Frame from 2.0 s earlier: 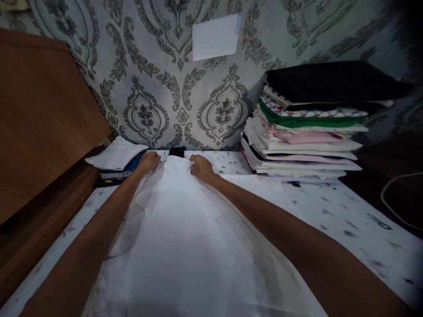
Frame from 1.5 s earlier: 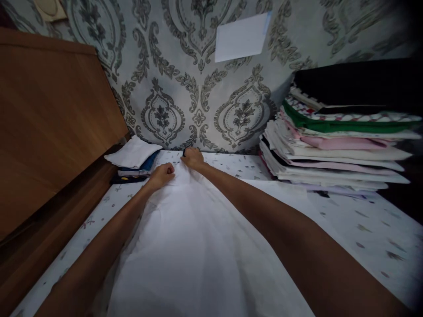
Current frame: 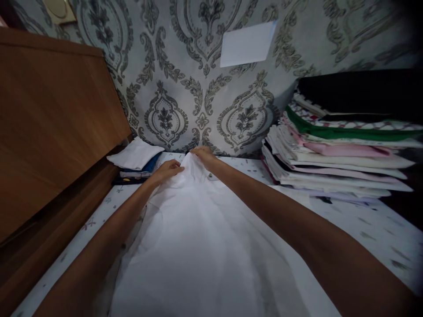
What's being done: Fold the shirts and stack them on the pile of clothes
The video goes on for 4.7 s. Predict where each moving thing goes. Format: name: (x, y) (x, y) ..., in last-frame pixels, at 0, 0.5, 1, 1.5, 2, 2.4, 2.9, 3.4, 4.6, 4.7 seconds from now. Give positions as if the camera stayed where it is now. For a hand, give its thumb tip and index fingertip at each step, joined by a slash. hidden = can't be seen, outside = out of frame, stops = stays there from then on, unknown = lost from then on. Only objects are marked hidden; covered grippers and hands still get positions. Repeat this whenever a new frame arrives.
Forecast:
white T-shirt: (208, 238) (210, 240) (211, 245) (220, 262) (229, 258) (238, 281) (238, 281) (238, 281) (255, 316) (257, 316)
left hand: (184, 169)/(181, 169) (188, 153)/(189, 156) (183, 164)/(180, 167) (167, 179)/(167, 178) (160, 198)/(164, 192) (173, 313)/(180, 268) outside (185, 285)/(198, 256) (174, 247)/(172, 231) (172, 256)/(174, 236)
right hand: (189, 151)/(192, 154) (194, 164)/(198, 164) (206, 167)/(203, 163) (194, 209)/(189, 200) (149, 287)/(144, 252) outside/(267, 285) outside (326, 285)/(304, 258) (347, 271)/(330, 269) (351, 276)/(328, 269)

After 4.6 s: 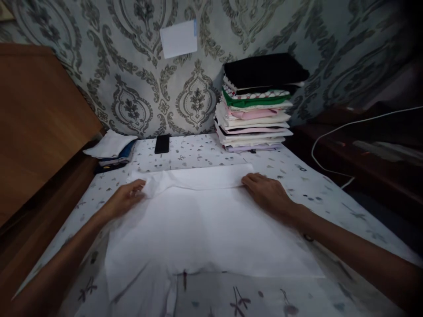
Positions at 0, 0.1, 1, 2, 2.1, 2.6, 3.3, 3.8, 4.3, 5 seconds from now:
white T-shirt: (202, 220) (204, 221) (204, 223) (198, 215) (198, 215) (202, 214) (199, 216) (203, 218) (210, 215) (210, 218)
left hand: (147, 194)/(147, 188) (148, 201)/(150, 192) (150, 205)/(154, 205) (127, 179)/(129, 178) (126, 178)/(129, 177) (138, 185)/(139, 172) (184, 196)/(188, 180) (253, 180)/(256, 183) (253, 159)/(247, 163) (214, 163)/(218, 163)
right hand: (249, 183)/(244, 187) (250, 185)/(244, 187) (248, 183)/(241, 183) (151, 217)/(149, 222) (149, 220)/(148, 224) (140, 236)/(142, 231) (257, 164)/(253, 168) (278, 176)/(269, 175) (242, 172)/(238, 168) (248, 170)/(239, 165)

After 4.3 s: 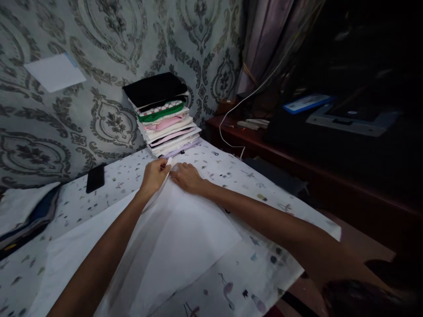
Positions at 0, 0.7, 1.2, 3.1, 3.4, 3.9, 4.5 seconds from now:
white T-shirt: (149, 238) (150, 240) (146, 244) (136, 250) (133, 229) (133, 229) (124, 233)
left hand: (170, 165)/(167, 171) (141, 182)/(148, 179) (102, 206)/(108, 194) outside (40, 253)/(44, 254) (58, 259)/(58, 251) (56, 242)/(56, 242)
right hand: (171, 177)/(170, 174) (172, 175)/(167, 173) (160, 188)/(159, 177) (216, 232)/(212, 225) (178, 195)/(195, 195) (188, 200)/(196, 196) (197, 192)/(199, 196)

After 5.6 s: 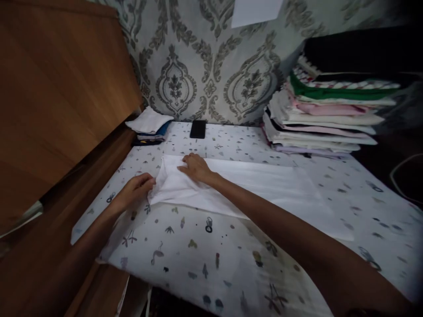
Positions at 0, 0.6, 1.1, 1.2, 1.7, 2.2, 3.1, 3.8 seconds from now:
left hand: (158, 180)/(155, 186) (154, 189)/(150, 192) (150, 192)/(151, 190) (151, 190)/(154, 188) (148, 195)/(148, 192) (151, 192)/(152, 192) (148, 190)/(152, 190) (185, 216)/(190, 196)
right hand: (180, 166)/(183, 164) (184, 157)/(183, 159) (186, 158)/(186, 157) (189, 163)/(188, 158) (198, 166)/(191, 158) (201, 167)/(193, 162) (207, 166)/(204, 168) (188, 175)/(185, 168)

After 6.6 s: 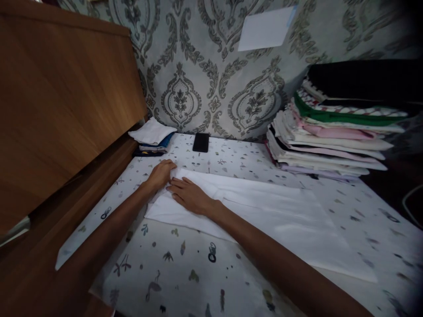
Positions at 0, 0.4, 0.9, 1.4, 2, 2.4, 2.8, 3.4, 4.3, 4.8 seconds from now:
left hand: (169, 173)/(178, 172) (173, 163)/(178, 163) (160, 180)/(163, 181) (144, 219)/(145, 220) (145, 218)/(145, 218) (147, 212)/(149, 212) (143, 214)/(148, 211) (145, 213)/(145, 209) (187, 201)/(194, 199) (200, 202)/(202, 188)
right hand: (172, 195)/(165, 191) (173, 195)/(166, 191) (191, 181)/(190, 178) (198, 180)/(196, 180) (195, 181)/(195, 182) (197, 180)/(196, 182) (198, 179)/(196, 181) (199, 179)/(197, 182) (206, 183)/(214, 188) (219, 185)/(214, 181)

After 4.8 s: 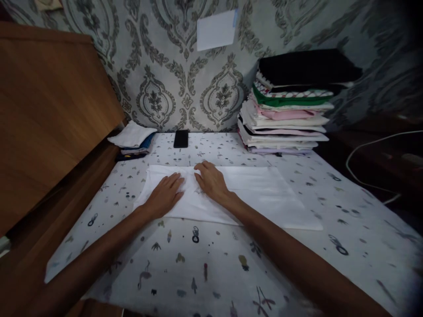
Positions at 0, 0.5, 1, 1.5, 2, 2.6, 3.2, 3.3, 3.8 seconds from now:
white T-shirt: (221, 194) (218, 194) (218, 194) (218, 194) (224, 196) (216, 198) (203, 195) (201, 195) (198, 194)
left hand: (183, 192)/(184, 180) (179, 189)/(175, 174) (176, 186)/(170, 173) (160, 180)/(158, 170) (225, 172)/(224, 170) (273, 172)/(280, 171) (220, 161)/(224, 160) (211, 164)/(215, 165) (207, 167)/(209, 166)
right hand: (198, 174)/(194, 172) (189, 200)/(190, 182) (264, 187)/(265, 177) (283, 188)/(280, 179) (315, 211)/(312, 216) (322, 222)/(328, 228) (244, 211)/(236, 205) (231, 212)/(222, 208) (220, 214)/(216, 214)

